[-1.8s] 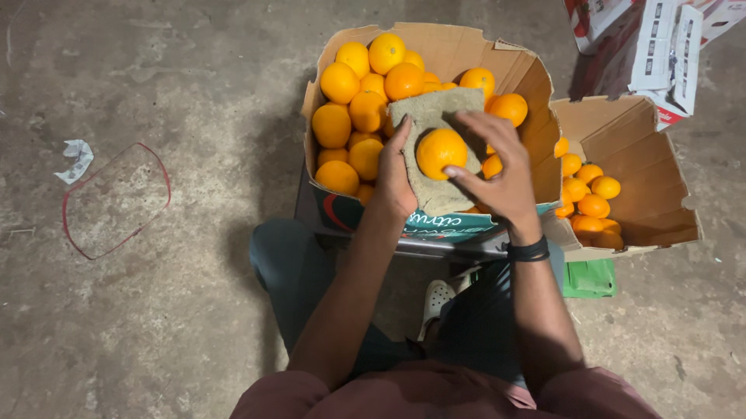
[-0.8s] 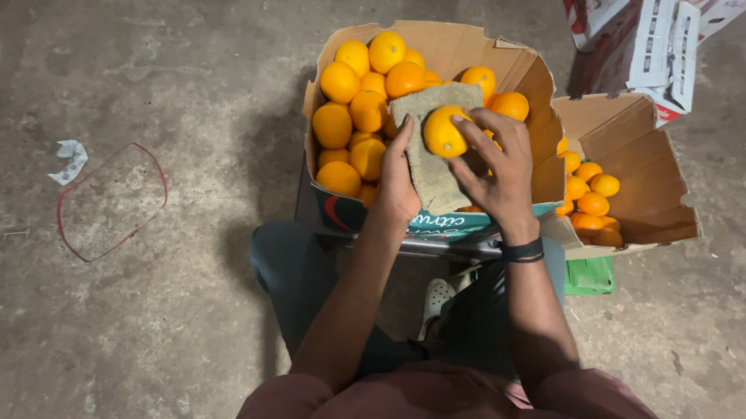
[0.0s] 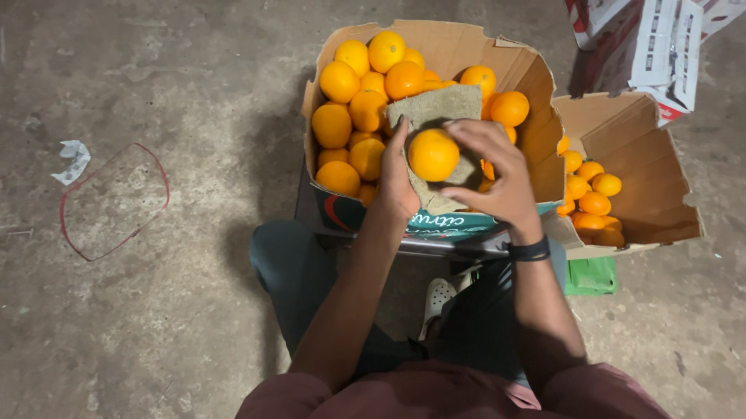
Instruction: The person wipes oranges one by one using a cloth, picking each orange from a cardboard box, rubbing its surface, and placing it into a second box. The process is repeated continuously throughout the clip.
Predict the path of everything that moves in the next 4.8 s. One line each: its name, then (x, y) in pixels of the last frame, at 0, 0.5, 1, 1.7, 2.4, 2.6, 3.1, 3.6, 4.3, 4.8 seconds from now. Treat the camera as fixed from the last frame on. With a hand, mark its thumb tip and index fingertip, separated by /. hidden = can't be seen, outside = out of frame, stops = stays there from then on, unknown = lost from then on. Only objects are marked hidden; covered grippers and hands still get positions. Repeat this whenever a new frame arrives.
grey-green cloth: (436, 121) (428, 131) (425, 125) (420, 131) (441, 141) (441, 140) (427, 126) (420, 127) (421, 128) (416, 119)
orange: (434, 155) (444, 165) (449, 150) (446, 152) (559, 100) (666, 133) hidden hidden hidden hidden
orange: hidden hidden hidden hidden hidden hidden hidden hidden (477, 124) (435, 141)
left hand: (403, 119)/(431, 114) (398, 120)/(427, 111) (393, 121)/(421, 110) (392, 125)/(420, 113) (397, 123)/(422, 112) (397, 123)/(425, 111) (382, 126)/(405, 111) (374, 128)/(395, 108) (374, 126)/(396, 108) (383, 120)/(412, 107)
right hand: (440, 185)/(448, 131) (444, 192)/(445, 140) (443, 170)/(462, 115) (448, 173)/(456, 127) (561, 118)/(577, 100) (673, 139)/(624, 87) (475, 143)/(479, 99) (448, 194)/(440, 185) (465, 155)/(466, 133) (435, 170)/(434, 115)

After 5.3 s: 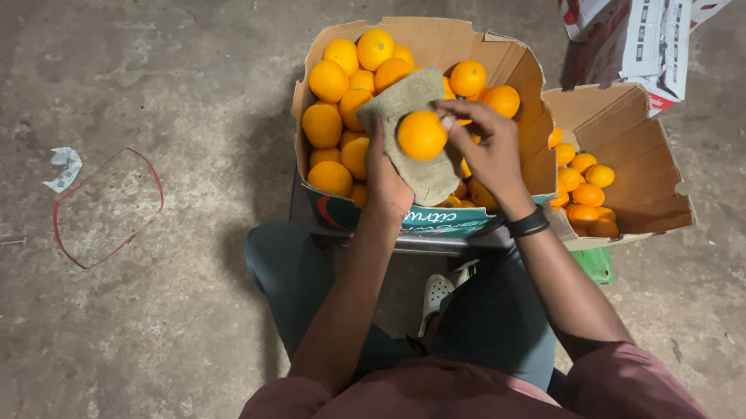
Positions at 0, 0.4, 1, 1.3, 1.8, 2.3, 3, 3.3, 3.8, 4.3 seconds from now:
grey-green cloth: (414, 126) (410, 128) (415, 154) (420, 122) (408, 149) (413, 153) (415, 152) (414, 162) (417, 155) (424, 131)
orange: (422, 135) (438, 151) (421, 126) (421, 144) (426, 135) (431, 127) (440, 135) (426, 136) (438, 130) (429, 156)
left hand: (373, 119)/(407, 107) (375, 122)/(407, 110) (380, 122)/(409, 110) (382, 120)/(412, 110) (378, 120)/(406, 107) (380, 118)/(404, 105) (381, 121)/(408, 109) (391, 119)/(414, 108) (387, 118)/(413, 110) (393, 122)/(417, 113)
right hand: (443, 124)/(441, 103) (429, 164)/(434, 127) (421, 158)/(440, 108) (430, 158)/(430, 127) (419, 157)/(427, 111) (454, 106)/(446, 94) (467, 113)/(460, 109) (420, 159)/(426, 111) (453, 118)/(460, 100) (436, 147)/(428, 144)

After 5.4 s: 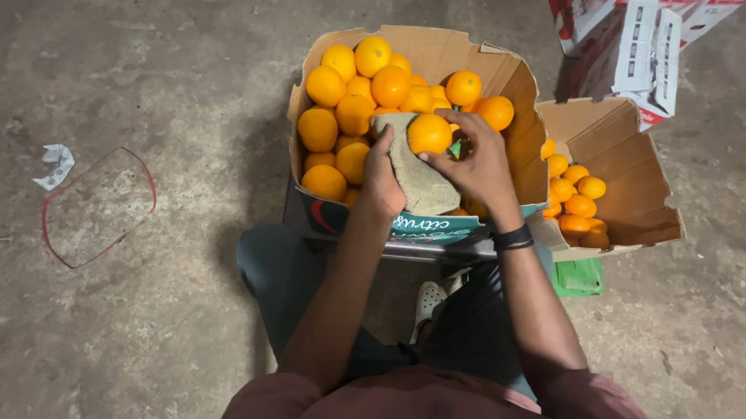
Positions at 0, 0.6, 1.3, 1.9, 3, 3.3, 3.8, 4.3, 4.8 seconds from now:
grey-green cloth: (417, 169) (420, 163) (422, 169) (425, 167) (422, 139) (418, 164) (423, 174) (419, 135) (415, 137)
orange: (429, 136) (448, 138) (433, 137) (435, 136) (431, 164) (437, 131) (432, 149) (429, 160) (427, 153)
right hand: (422, 156)/(438, 114) (433, 152)/(456, 106) (426, 168)/(441, 117) (444, 138)/(445, 111) (434, 170)/(424, 142) (427, 159)/(447, 110) (452, 134)/(447, 124) (429, 177)/(429, 141) (429, 162)/(433, 142)

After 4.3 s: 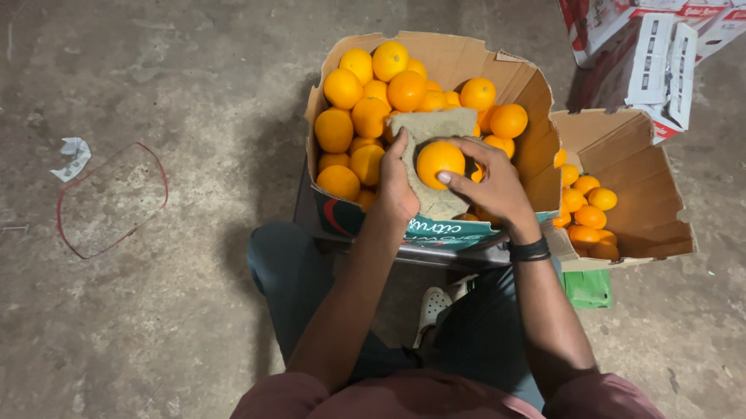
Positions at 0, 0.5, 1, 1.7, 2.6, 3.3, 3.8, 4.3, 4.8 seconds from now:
grey-green cloth: (430, 140) (427, 141) (425, 166) (428, 169) (430, 168) (428, 169) (432, 174) (429, 159) (426, 169)
orange: (441, 164) (439, 157) (443, 132) (444, 144) (458, 149) (450, 142) (445, 148) (446, 158) (452, 147)
right hand: (441, 180)/(442, 145) (441, 166)/(445, 147) (439, 153)/(459, 112) (439, 159)/(456, 123) (440, 157)/(460, 125) (439, 163)/(464, 125) (465, 139)/(466, 124) (438, 168)/(447, 136) (441, 168)/(463, 123)

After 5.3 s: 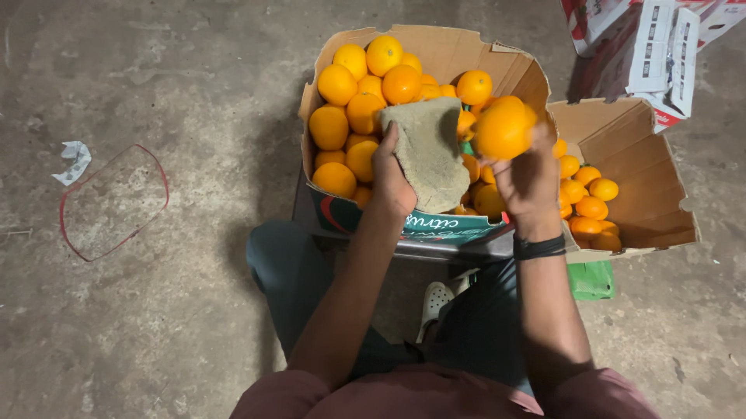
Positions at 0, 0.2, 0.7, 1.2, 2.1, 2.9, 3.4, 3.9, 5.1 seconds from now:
grey-green cloth: (428, 152) (427, 151) (428, 143) (418, 140) (429, 135) (430, 134) (423, 157) (426, 167) (437, 140)
orange: (505, 128) (663, 140) hidden hidden hidden hidden hidden hidden hidden
orange: (402, 84) (402, 84) (402, 84) (416, 69) (433, 163) (432, 163) (442, 156) (447, 139) (438, 160)
left hand: (393, 125)/(418, 116) (385, 125)/(413, 114) (381, 128)/(408, 114) (375, 125)/(397, 111) (396, 125)/(423, 118) (398, 124)/(425, 119) (399, 127)/(425, 122) (399, 127)/(427, 123) (405, 128)/(428, 122)
right hand: (540, 129)/(514, 108) (627, 129)/(616, 88) (456, 72)/(446, 44) (428, 84)/(422, 44) (445, 153)/(439, 142) (442, 155)/(435, 139) (430, 173)/(437, 129) (436, 157)/(450, 112) (454, 147)/(447, 138)

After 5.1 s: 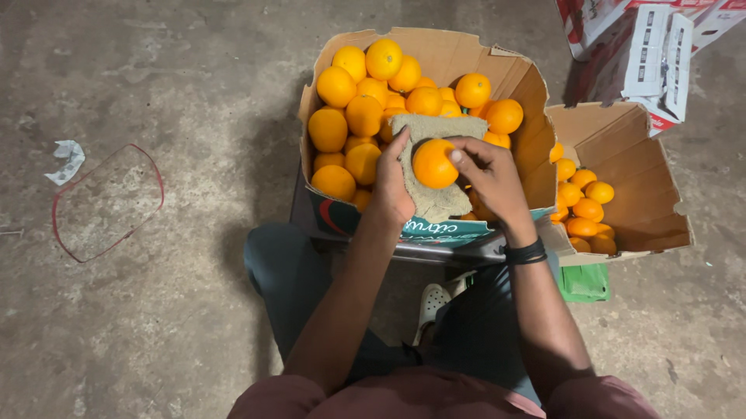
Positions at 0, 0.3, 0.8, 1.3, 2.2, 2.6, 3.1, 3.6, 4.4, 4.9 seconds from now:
grey-green cloth: (435, 142) (422, 168) (427, 171) (430, 143) (425, 168) (418, 164) (423, 166) (423, 144) (430, 137) (421, 175)
orange: (436, 163) (445, 149) (445, 143) (440, 176) (450, 146) (439, 162) (453, 145) (436, 166) (429, 162) (435, 157)
right hand: (452, 149)/(445, 141) (436, 160)/(443, 125) (466, 131)/(476, 110) (438, 175)/(439, 148) (469, 132)/(464, 115) (434, 191)/(434, 141) (440, 162)/(455, 117) (427, 195)/(445, 144) (436, 182)/(441, 137) (430, 183)/(440, 135)

